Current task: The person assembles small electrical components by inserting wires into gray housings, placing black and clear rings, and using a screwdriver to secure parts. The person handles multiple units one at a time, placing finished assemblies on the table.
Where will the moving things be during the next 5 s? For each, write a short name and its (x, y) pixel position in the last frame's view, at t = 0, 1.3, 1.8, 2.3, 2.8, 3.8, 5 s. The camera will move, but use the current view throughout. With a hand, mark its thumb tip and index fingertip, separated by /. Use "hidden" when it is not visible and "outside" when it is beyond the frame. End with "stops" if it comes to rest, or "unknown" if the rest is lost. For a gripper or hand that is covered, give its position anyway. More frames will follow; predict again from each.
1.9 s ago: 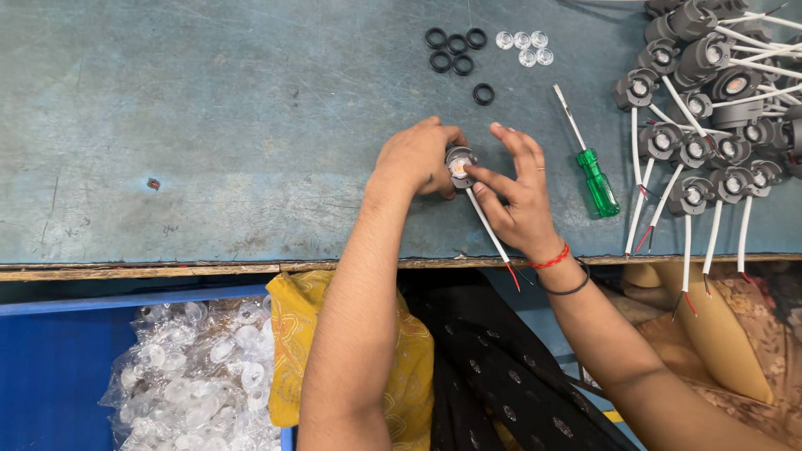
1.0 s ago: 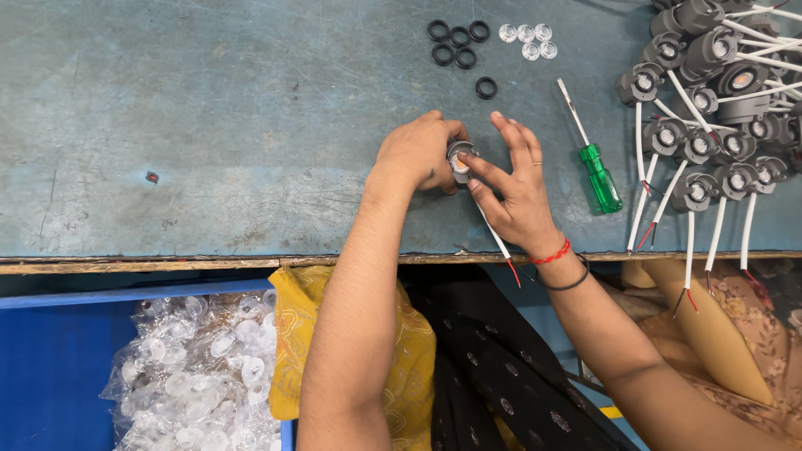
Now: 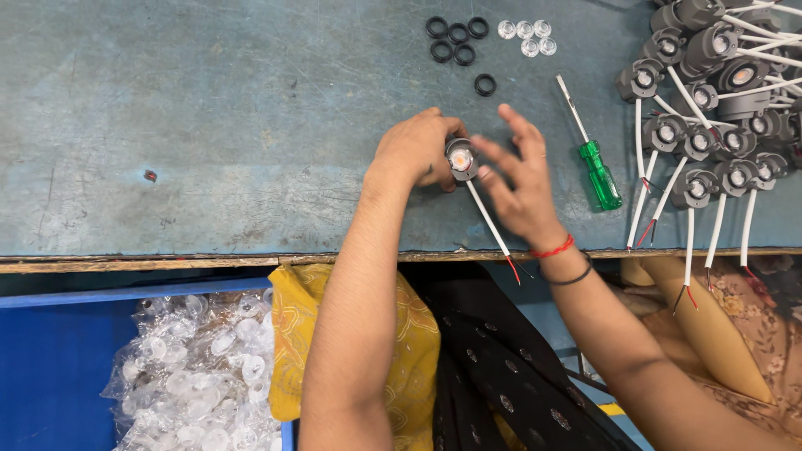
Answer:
black ring: (484, 84) (471, 149) (473, 169) (470, 171) (467, 146) stops
left hand: (445, 193)/(459, 142) (453, 180)/(463, 108) (451, 182)/(464, 117) (448, 179)/(462, 132) stops
right hand: (474, 160)/(467, 127) (481, 162)/(473, 134) (482, 169)/(484, 144) (474, 190)/(473, 157) (472, 167)/(470, 136) (473, 163)/(476, 134) (481, 162)/(469, 141)

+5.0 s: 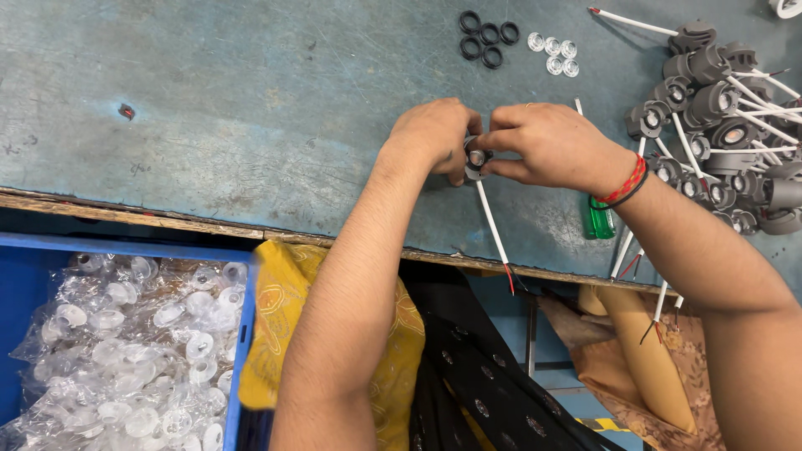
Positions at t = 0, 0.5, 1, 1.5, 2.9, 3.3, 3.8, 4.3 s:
right hand: (488, 172)/(481, 149) (489, 172)/(476, 148) (487, 172)/(479, 147) (490, 167)/(487, 158) (492, 167)/(494, 153) stops

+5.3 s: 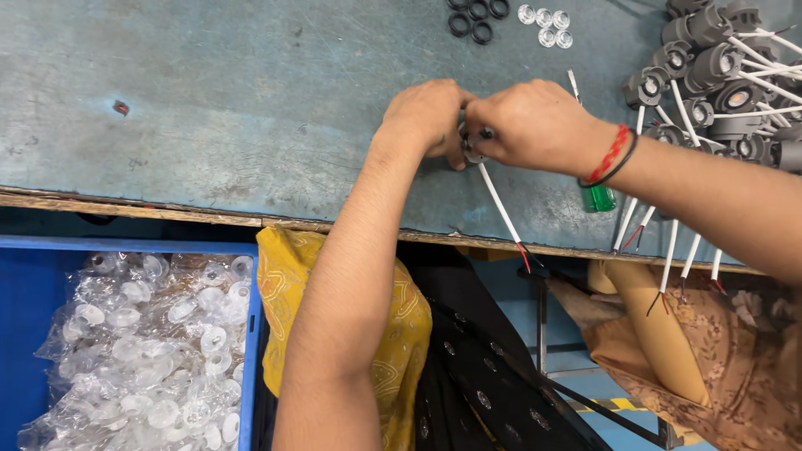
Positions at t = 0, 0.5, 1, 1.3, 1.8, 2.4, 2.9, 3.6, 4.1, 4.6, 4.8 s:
gray housing with white cable: (472, 140) (470, 140) (467, 140) (464, 144) (439, 36) (421, 39) (425, 30) (424, 43) (488, 47) (508, 72) (433, 43)
black ring: (474, 139) (472, 139) (472, 139) (472, 149) (450, 102) (421, 39) (427, 31) (426, 43) (429, 43) stops
green-handled screwdriver: (588, 147) (588, 147) (588, 147) (588, 147) (586, 151) (485, 144) (463, 127) (460, 138) (459, 138) (477, 134) (498, 137)
left hand: (454, 172)/(475, 121) (452, 171)/(470, 117) (456, 174)/(475, 115) (464, 188)/(476, 122) (466, 41)/outside outside outside outside/(443, 12) outside/(504, 15) (501, 18)/(508, 41) outside/(456, 5)
right hand: (475, 147)/(478, 134) (477, 148)/(480, 140) (472, 141)/(471, 135) (464, 148)/(458, 136) (568, 160)/(594, 134) (485, 158)/(473, 132) (461, 129)/(449, 113) (455, 139)/(443, 120) (462, 129)/(434, 140) (489, 122)/(449, 133) (504, 133)/(466, 137)

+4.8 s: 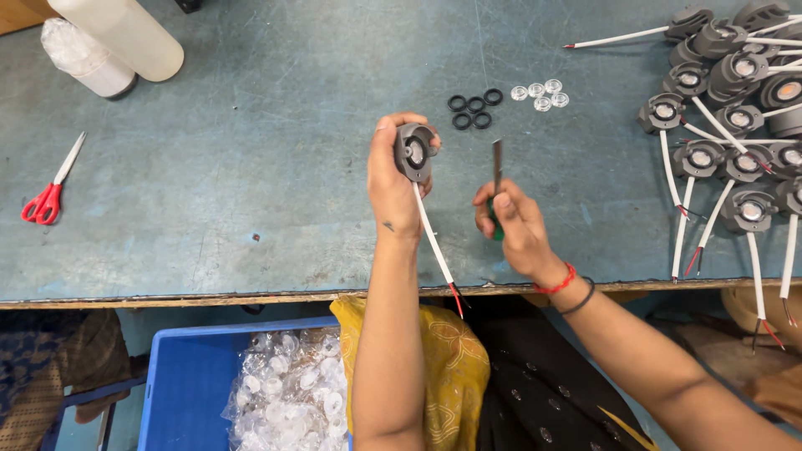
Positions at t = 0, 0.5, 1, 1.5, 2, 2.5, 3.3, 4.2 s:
gray housing with white cable: (414, 150) (417, 154) (424, 150) (469, 155) (476, 156) (405, 157) (431, 156) (453, 151)
green-handled screwdriver: (496, 197) (472, 214) (469, 208) (471, 216) (473, 225) (471, 213) (460, 217) hidden
left hand: (384, 123)/(425, 122) (387, 128)/(424, 124) (397, 132)/(431, 127) (446, 142)/(460, 133) (460, 141)/(471, 139) (368, 136)/(407, 127) (410, 143)/(429, 131) (442, 139)/(451, 127)
right hand: (495, 193)/(473, 202) (473, 218)/(461, 218) (469, 211)/(461, 216) (465, 211)/(449, 209) (464, 201)/(445, 187) (471, 214)/(460, 221) (460, 220)/(459, 232) (457, 213)/(442, 208)

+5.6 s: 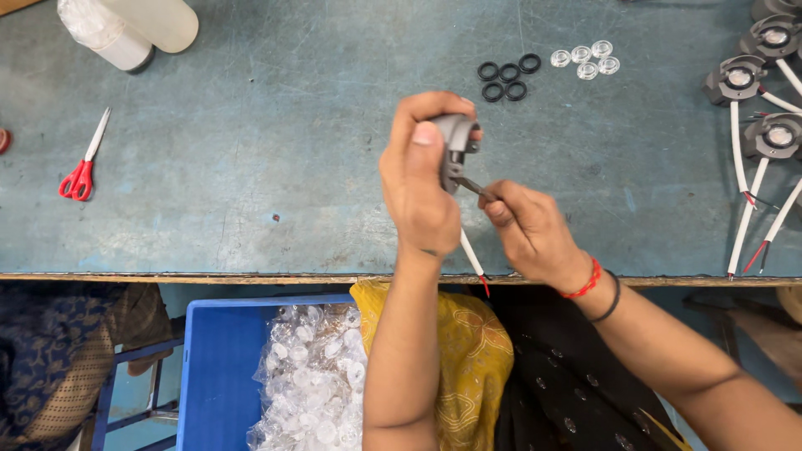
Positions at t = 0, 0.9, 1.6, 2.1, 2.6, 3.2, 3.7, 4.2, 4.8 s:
gray housing with white cable: (456, 148) (522, 121) (414, 114) (423, 111) (422, 114) (424, 130) (440, 138) (450, 127) (486, 135)
black ring: hidden hidden (416, 113) (425, 111) (423, 112) (425, 130) (441, 138) hidden hidden
green-handled screwdriver: (493, 198) hidden (531, 180) (528, 182) (525, 181) (510, 194) (495, 201) (496, 199) (506, 208)
left hand: (427, 123)/(463, 118) (510, 104)/(521, 97) (378, 96)/(418, 76) (388, 83)/(421, 64) (386, 83)/(419, 66) (390, 97)/(429, 91) (416, 115)/(443, 105) (443, 120)/(455, 103) (476, 126)/(484, 109)
right hand: (492, 204)/(490, 206) (514, 182)/(501, 166) (526, 186)/(517, 177) (519, 184)/(511, 174) (518, 185)/(510, 175) (510, 197)/(497, 184) (497, 210)/(488, 191) (503, 204)/(484, 196) (503, 192)/(484, 201)

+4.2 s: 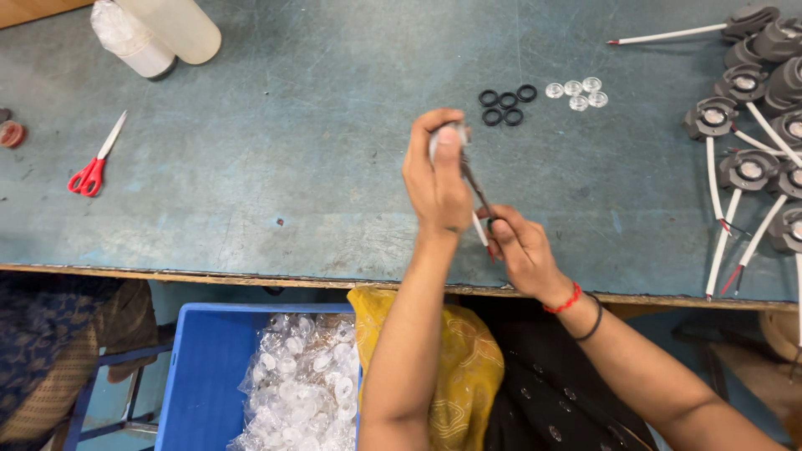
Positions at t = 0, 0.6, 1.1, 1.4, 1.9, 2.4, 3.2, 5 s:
gray housing with white cable: (451, 144) (490, 148) (505, 146) (523, 149) (427, 160) (465, 172) (471, 172) (691, 166)
black ring: hidden hidden hidden hidden (426, 160) (469, 169) hidden (694, 166)
green-handled screwdriver: (491, 215) (501, 223) (503, 224) (514, 224) (583, 184) (567, 190) (575, 190) (575, 190)
left hand: (446, 137)/(457, 123) (475, 141)/(483, 128) (485, 138)/(487, 125) (493, 141)/(498, 130) (394, 134)/(436, 132) (445, 137)/(483, 144) (460, 136)/(479, 134) (522, 143)/(536, 132)
right hand: (498, 220)/(480, 213) (497, 208)/(479, 216) (502, 206)/(478, 204) (523, 188)/(501, 180) (576, 202)/(581, 174) (561, 201)/(568, 180) (480, 189)/(485, 151) (677, 35)/(698, 6)

